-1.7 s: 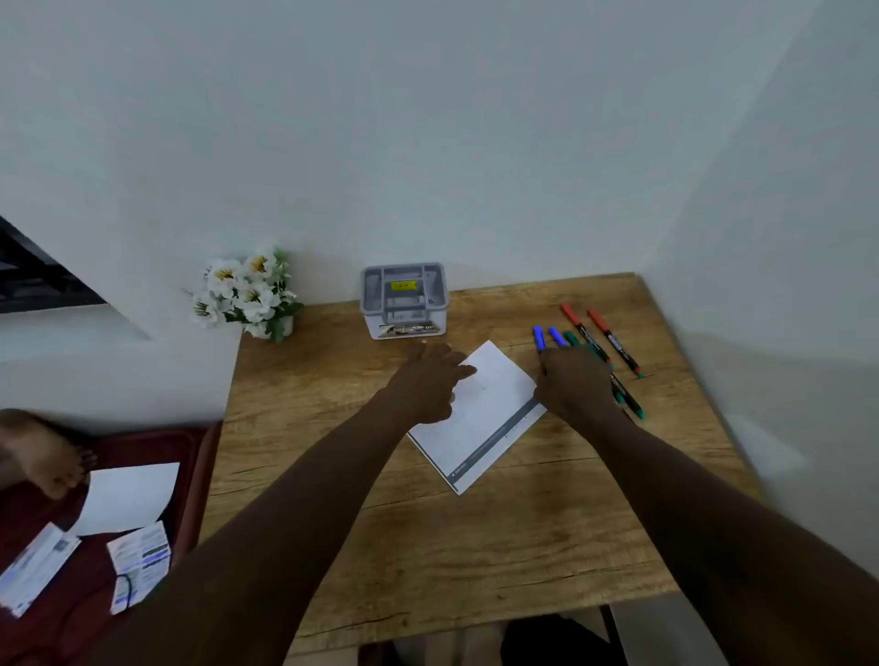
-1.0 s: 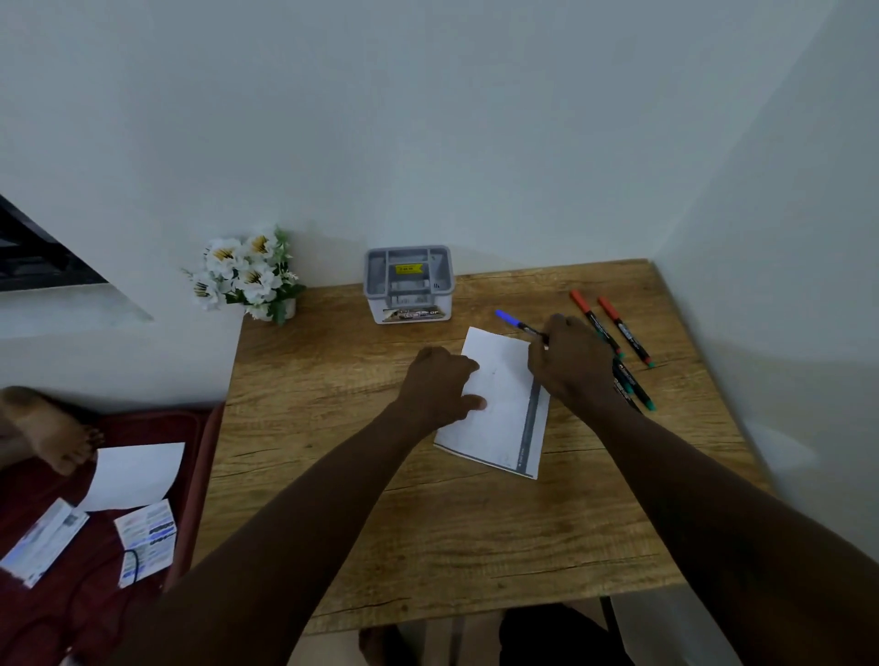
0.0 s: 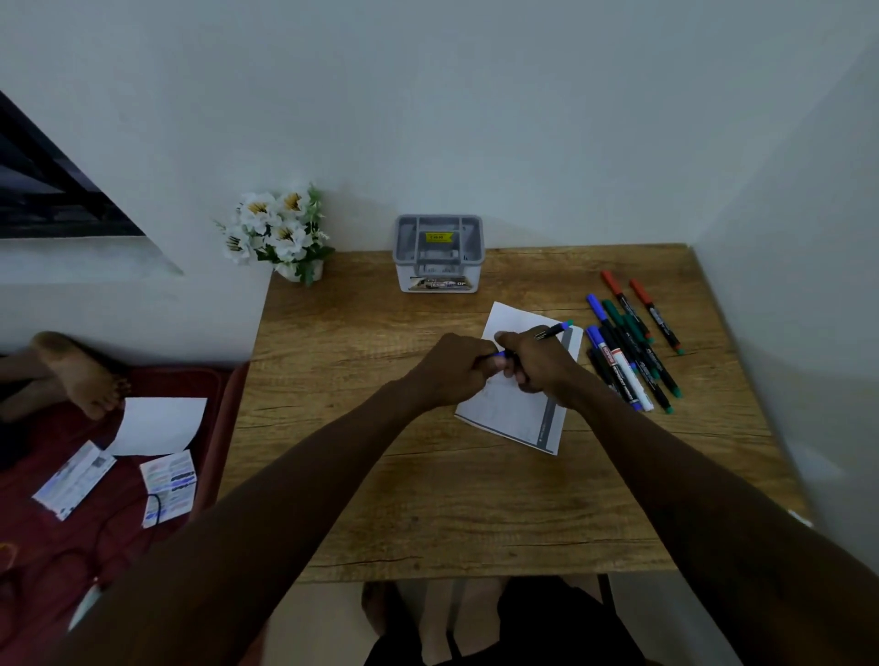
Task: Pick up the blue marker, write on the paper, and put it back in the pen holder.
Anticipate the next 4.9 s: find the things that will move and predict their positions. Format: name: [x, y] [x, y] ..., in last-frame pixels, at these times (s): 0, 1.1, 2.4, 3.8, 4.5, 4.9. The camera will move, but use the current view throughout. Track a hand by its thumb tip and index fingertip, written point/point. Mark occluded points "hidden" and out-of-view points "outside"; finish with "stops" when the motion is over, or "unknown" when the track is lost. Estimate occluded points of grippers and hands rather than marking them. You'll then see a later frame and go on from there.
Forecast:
white folded paper: [519, 384] [520, 385] [522, 416] [518, 423] [517, 420] [516, 428]
blue marker: [529, 342] [534, 367] [510, 381] [507, 383] [508, 376] [510, 373]
blue marker cap: [500, 354] [453, 356] [452, 381] [451, 381] [452, 377] [451, 384]
left hand: [494, 361]/[487, 376] [465, 391]/[466, 355] [471, 432]/[463, 360] [469, 428]/[460, 344] [463, 417]/[461, 360] [466, 425]/[464, 360]
right hand: [500, 333]/[499, 364] [493, 365]/[490, 370] [484, 407]/[483, 411] [480, 405]/[481, 408] [481, 396]/[483, 400] [484, 392]/[484, 396]

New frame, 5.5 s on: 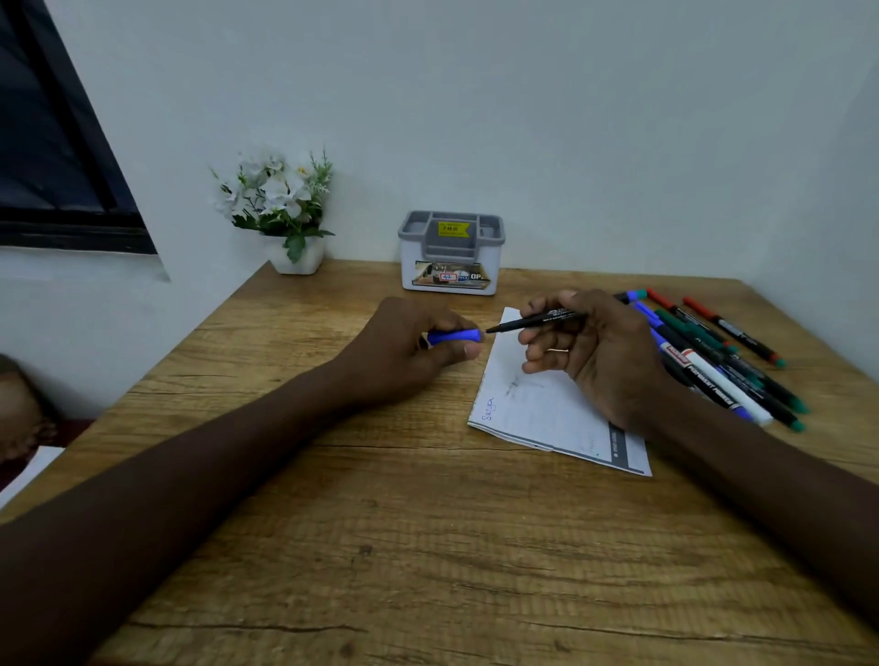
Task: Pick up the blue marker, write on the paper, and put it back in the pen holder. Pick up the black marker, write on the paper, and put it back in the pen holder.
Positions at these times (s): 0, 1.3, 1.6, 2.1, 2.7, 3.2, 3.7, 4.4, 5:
blue marker: [560, 316] [503, 331] [538, 270] [536, 167] [494, 212] stops
black marker: [691, 383] [691, 383] [691, 383] [691, 383] [691, 383] [691, 383] [691, 383] [676, 384] [535, 315]
blue marker cap: [456, 336] [456, 326] [542, 240] [556, 139] [503, 192] [505, 199] stops
left hand: [476, 345]/[481, 333] [485, 340]/[483, 320] [490, 336]/[482, 295] [487, 360]/[498, 329] [484, 360]/[497, 329] [488, 364]/[501, 334] [514, 390]/[519, 359] [522, 389]/[521, 357] [485, 319]/[488, 303]
right hand: [556, 297]/[524, 315] [505, 331]/[486, 327] [538, 286]/[536, 247] [525, 188]/[566, 119] [494, 213]/[518, 172] [548, 272]/[542, 267] [646, 332]/[672, 319] [644, 363]/[671, 352] [535, 289]/[510, 317]

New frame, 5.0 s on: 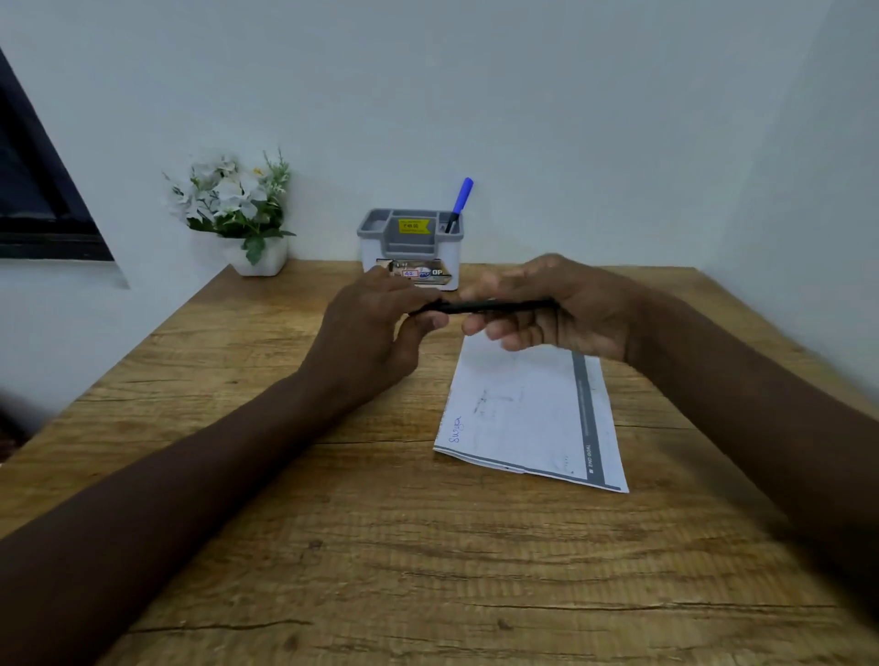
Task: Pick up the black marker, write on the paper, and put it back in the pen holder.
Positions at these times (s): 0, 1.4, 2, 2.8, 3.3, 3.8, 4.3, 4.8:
black marker: [488, 306] [524, 330] [507, 340] [507, 333] [507, 330] [509, 328] [523, 305] [519, 310]
black marker cap: [430, 306] [438, 347] [436, 342] stops
left hand: [439, 312]/[443, 297] [458, 409]/[420, 375] [449, 418]/[426, 377] [458, 416]/[440, 372] [452, 416]/[431, 376] [451, 418]/[430, 376] [454, 357]/[453, 369] [440, 337]/[453, 359]
right hand: [481, 280]/[463, 309] [474, 379]/[472, 374] [465, 389]/[470, 391] [467, 384]/[474, 382] [469, 382]/[476, 379] [468, 378]/[473, 375] [474, 342]/[484, 330] [538, 295]/[509, 307]

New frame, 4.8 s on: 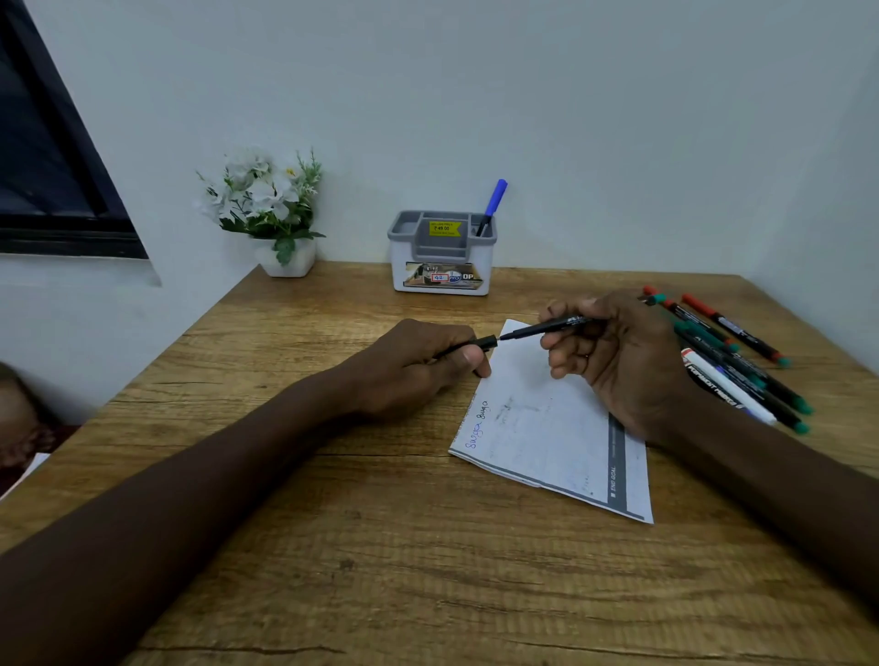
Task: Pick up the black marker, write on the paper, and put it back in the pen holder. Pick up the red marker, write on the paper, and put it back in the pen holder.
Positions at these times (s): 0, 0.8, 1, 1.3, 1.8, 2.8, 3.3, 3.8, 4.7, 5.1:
black marker: [563, 323] [507, 336] [515, 306] [541, 196] [495, 197] [490, 209] stops
red marker: [687, 314] [687, 314] [687, 314] hidden hidden hidden [699, 313] [594, 320] [541, 331] [569, 340]
black marker cap: [470, 346] [457, 333] [497, 280] [566, 146] hidden hidden hidden hidden hidden hidden
red marker cap: hidden hidden hidden hidden hidden hidden hidden [544, 320] [465, 357] [448, 352]
left hand: [474, 347]/[488, 370] [470, 330]/[475, 346] [479, 331]/[463, 319] [487, 390]/[494, 364] [484, 387]/[493, 362] [501, 393]/[520, 369] [507, 387]/[521, 365] [497, 347]/[495, 310] [471, 324]/[450, 374] [489, 407]/[465, 381]
right hand: [580, 306]/[549, 317] [512, 333]/[498, 343] [523, 322]/[514, 313] [540, 211]/[574, 140] [487, 207]/[512, 157] [613, 293]/[601, 295] [713, 319]/[756, 310] [580, 312]/[578, 319] [513, 305]/[518, 355] [521, 368]/[514, 363]

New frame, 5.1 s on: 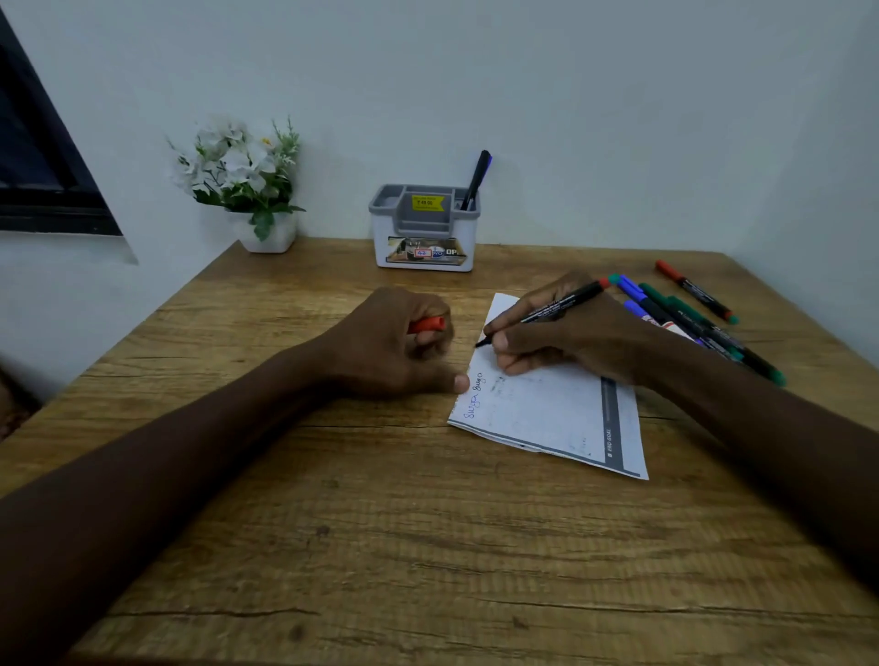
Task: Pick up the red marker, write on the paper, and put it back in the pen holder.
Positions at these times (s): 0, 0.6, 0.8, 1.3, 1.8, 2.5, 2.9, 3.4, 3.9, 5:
red marker: [548, 310] [528, 297] [527, 299] [526, 293] [529, 290] [531, 287] [533, 285] [545, 267] [525, 282] [528, 193]
red marker cap: [429, 324] [433, 328] [432, 327] [432, 327] [432, 327] [432, 327] [433, 327] [426, 315] [422, 306] [540, 150]
left hand: [469, 379]/[446, 354] [472, 383]/[464, 354] [471, 382]/[458, 358] [474, 382]/[471, 355] [471, 382]/[456, 355] [471, 384]/[454, 358] [466, 384]/[451, 354] [454, 317]/[463, 316] [451, 312]/[458, 298] [481, 348]/[487, 304]
right hand: [502, 341]/[495, 336] [491, 339]/[495, 345] [492, 340]/[496, 346] [491, 336]/[498, 344] [494, 333]/[499, 341] [497, 324]/[501, 338] [497, 323]/[501, 333] [522, 263]/[514, 283] [531, 280]/[526, 283] [532, 213]/[549, 147]

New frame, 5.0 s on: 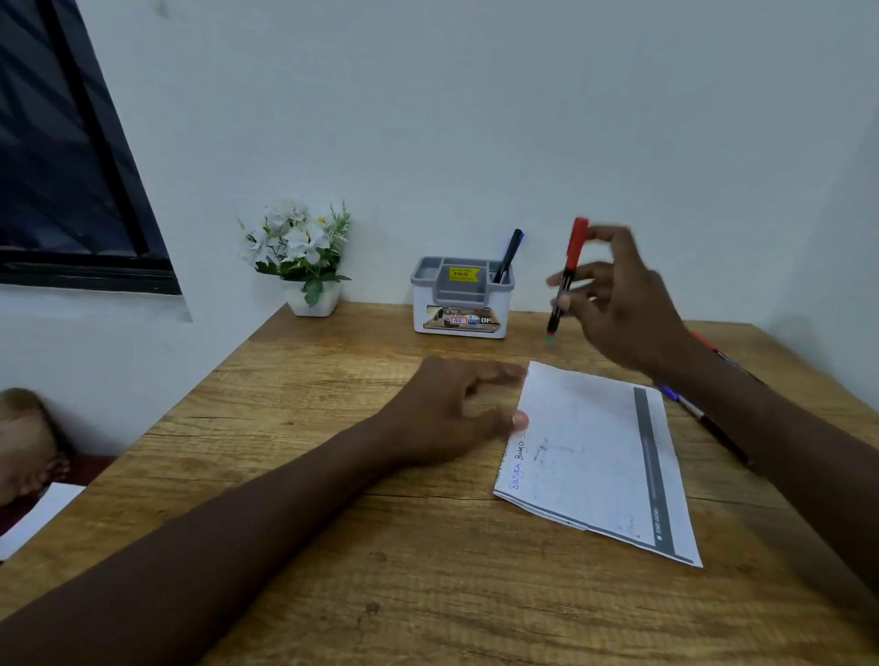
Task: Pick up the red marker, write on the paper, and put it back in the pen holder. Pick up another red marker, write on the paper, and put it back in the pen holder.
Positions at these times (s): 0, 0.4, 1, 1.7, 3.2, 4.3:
red marker: [567, 279] [494, 208] [443, 239] [445, 256] stops
red marker: [725, 360] [725, 360] [725, 360] hidden [559, 360] [566, 354]
red marker cap: [577, 242] [510, 179] [451, 217] [449, 242] stops
left hand: [521, 419]/[524, 375] [522, 430]/[531, 401] [519, 429]/[531, 400] [519, 428]/[533, 398] [513, 369]/[503, 412] [521, 448]/[507, 435]
right hand: [567, 290]/[582, 234] [482, 229]/[517, 159] [454, 239]/[459, 201] [619, 325]/[613, 326] [511, 340]/[516, 403] [531, 388]/[535, 394]

